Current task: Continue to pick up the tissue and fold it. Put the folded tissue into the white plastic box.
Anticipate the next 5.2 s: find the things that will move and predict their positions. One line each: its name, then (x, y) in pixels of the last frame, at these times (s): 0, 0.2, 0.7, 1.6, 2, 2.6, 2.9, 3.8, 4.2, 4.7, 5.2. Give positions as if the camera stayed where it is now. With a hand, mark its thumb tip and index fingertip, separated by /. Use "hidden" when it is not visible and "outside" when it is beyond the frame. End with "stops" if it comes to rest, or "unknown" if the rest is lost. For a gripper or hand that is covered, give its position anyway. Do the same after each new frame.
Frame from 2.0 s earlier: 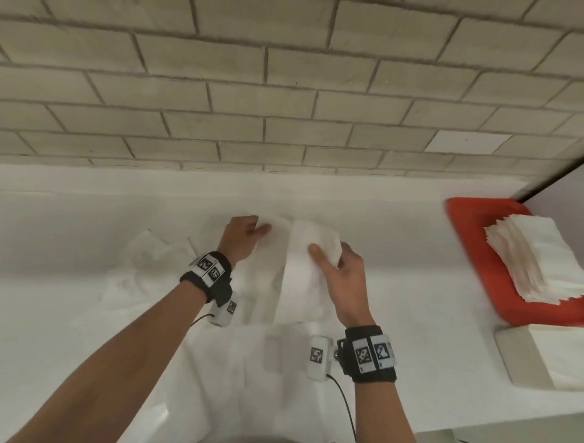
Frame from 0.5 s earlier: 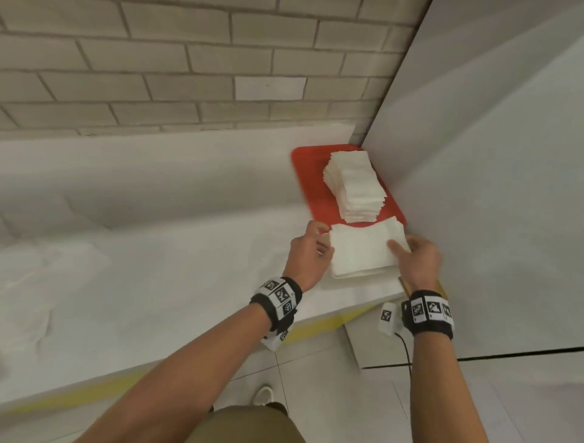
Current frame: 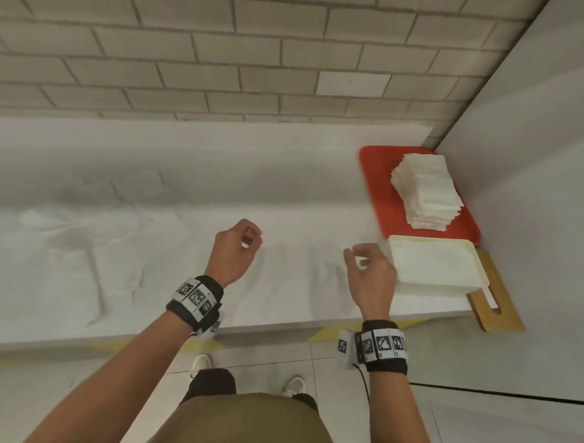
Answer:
white paper tissue: hidden hidden (147, 226) (322, 204) (436, 253) (517, 262) (517, 262) (517, 262) hidden hidden hidden
white paper tissue: hidden hidden (151, 201) (239, 187) (338, 228) (408, 254) (421, 241) (451, 240) (425, 264) (415, 263) (419, 261)
left hand: (258, 240)/(259, 237) (165, 220)/(167, 217) (142, 185)/(153, 174) (248, 181)/(254, 157) (359, 216)/(370, 195) (451, 251)/(448, 245) (445, 240)/(442, 234) (468, 205)/(460, 205) (412, 250)/(413, 240) (404, 257)/(412, 247) (167, 241)/(171, 237)
right hand: (349, 251)/(354, 251) (263, 245)/(266, 249) (170, 235)/(180, 234) (366, 221)/(372, 215) (450, 260)/(458, 255) (492, 215)/(474, 205) (464, 239)/(466, 215) (481, 241)/(495, 226) (462, 255)/(482, 247) (428, 259)/(446, 245) (241, 256)/(242, 255)

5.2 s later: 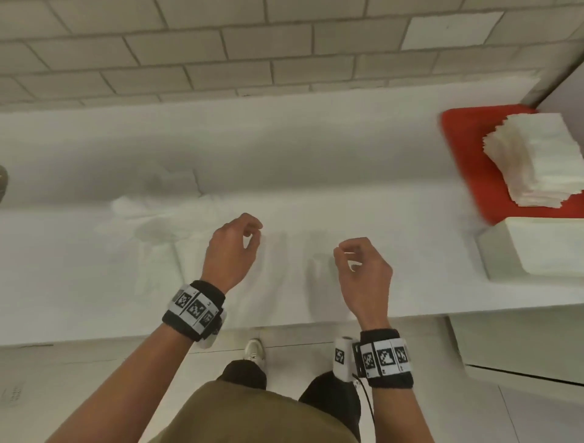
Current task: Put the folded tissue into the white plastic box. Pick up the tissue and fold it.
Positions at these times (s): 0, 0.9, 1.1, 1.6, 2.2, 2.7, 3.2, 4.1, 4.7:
white paper tissue: hidden (219, 214) (239, 205) (205, 174) (242, 217) (222, 223) (249, 204) (211, 223) (272, 216)
left hand: (255, 234)/(260, 230) (186, 182)/(174, 177) (188, 157)/(169, 155) (198, 145)/(193, 141) (221, 211)/(218, 214) (212, 200)/(216, 218) (200, 213)/(193, 193) (201, 193)/(217, 203) (241, 191)/(231, 182)
right hand: (339, 249)/(341, 247) (244, 202)/(251, 203) (266, 186)/(270, 186) (232, 167)/(237, 167) (269, 191)/(271, 193) (248, 212)/(252, 212) (266, 202)/(268, 194) (235, 207)/(233, 218) (284, 221)/(291, 212)

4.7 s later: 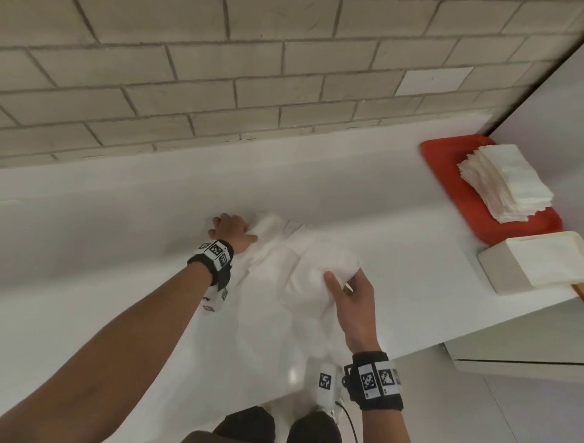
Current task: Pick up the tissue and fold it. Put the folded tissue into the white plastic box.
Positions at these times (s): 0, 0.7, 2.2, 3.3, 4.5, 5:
white paper tissue: (319, 271) (494, 263) (557, 259) stops
white paper tissue: (262, 239) (358, 217) (487, 244) (436, 263) (457, 261) (487, 302)
left hand: (256, 238)/(242, 229) (356, 199)/(356, 196) (498, 231)/(493, 222) (425, 235)/(402, 217) (458, 245)/(432, 234) (462, 295)/(465, 290)
right hand: (330, 274)/(333, 263) (517, 266)/(521, 255) (490, 223)/(496, 218) (546, 230)/(552, 230) (474, 295)/(481, 278) (506, 310)/(524, 295)

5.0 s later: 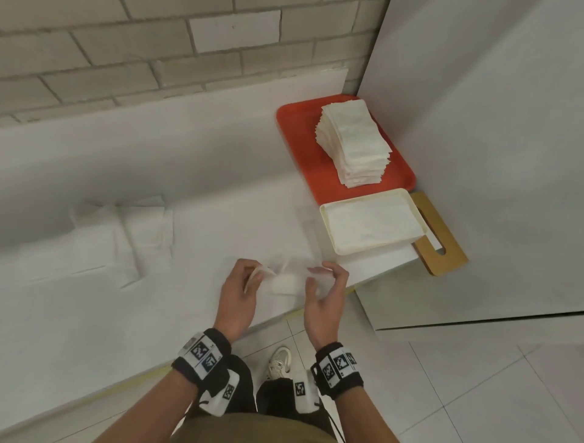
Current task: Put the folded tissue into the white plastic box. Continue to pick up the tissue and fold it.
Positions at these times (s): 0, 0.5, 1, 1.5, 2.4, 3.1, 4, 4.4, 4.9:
white paper tissue: (286, 278) (286, 273) (277, 283) (278, 289) (247, 285) (249, 284) (376, 205) (375, 219) (371, 215)
left hand: (260, 273)/(260, 267) (254, 270)/(261, 259) (223, 278)/(233, 273) (254, 280)/(246, 277) (221, 273)/(232, 268) (244, 273)/(239, 276) (330, 208)/(323, 215) (342, 213)/(342, 203) (345, 227)/(364, 216)
right hand: (310, 283)/(323, 265) (311, 281)/(328, 263) (322, 277)/(326, 282) (322, 291)/(329, 292) (251, 265)/(253, 257) (256, 254)/(255, 256) (414, 198)/(431, 178) (411, 198)/(415, 185) (370, 232)/(379, 210)

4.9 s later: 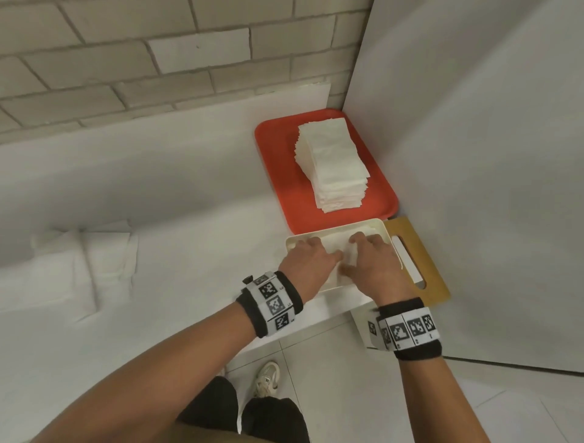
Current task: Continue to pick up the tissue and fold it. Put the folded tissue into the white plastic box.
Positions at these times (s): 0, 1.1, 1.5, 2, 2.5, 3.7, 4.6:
white paper tissue: (340, 248) (354, 253) stops
white paper tissue: hidden (63, 265) (59, 267) (13, 309) (23, 330) (134, 288) (22, 243)
white paper tissue: hidden hidden hidden hidden hidden (36, 279) outside
left hand: (311, 262)/(334, 249) (31, 284)/(24, 251) (19, 304)/outside (33, 316)/(43, 310) outside/(48, 312) (21, 285)/(16, 281) outside
right hand: (340, 266)/(352, 241) (57, 278)/(84, 262) (76, 279)/(89, 274) (11, 282)/outside (29, 349)/(33, 320) (56, 260)/(65, 237) (37, 217)/(42, 199)

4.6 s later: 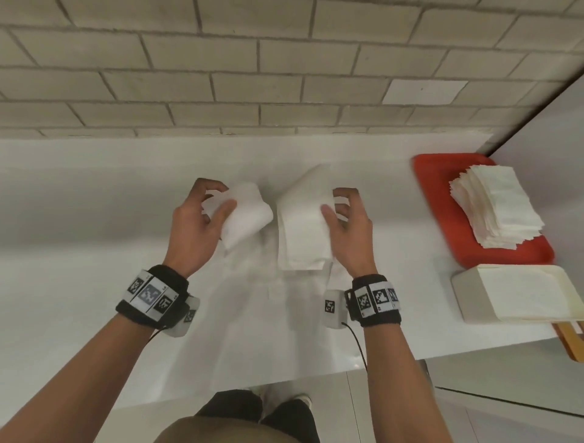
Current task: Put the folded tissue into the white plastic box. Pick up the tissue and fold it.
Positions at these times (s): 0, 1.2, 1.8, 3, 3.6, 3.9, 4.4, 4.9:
white paper tissue: (305, 224) (358, 294) (362, 289) (354, 294) (364, 277) (348, 300) (364, 287) (357, 297)
white paper tissue: (241, 214) (301, 264) (294, 246) (344, 226) hidden hidden hidden hidden
white paper tissue: hidden (281, 218) (281, 218) (281, 218) (261, 235) (256, 239) (324, 275) hidden
left hand: (231, 201)/(225, 193) (300, 235)/(305, 228) (290, 257)/(279, 245) (343, 229)/(337, 223) (325, 221)/(325, 227) (260, 244)/(229, 229) (320, 256)/(324, 250) (343, 293)/(353, 270)
right hand: (327, 206)/(333, 193) (379, 299)/(391, 282) (303, 254)/(315, 239) (359, 327)/(359, 316) (372, 276)/(371, 278) (364, 290)/(369, 299) (376, 278)/(393, 273) (372, 309)/(372, 303)

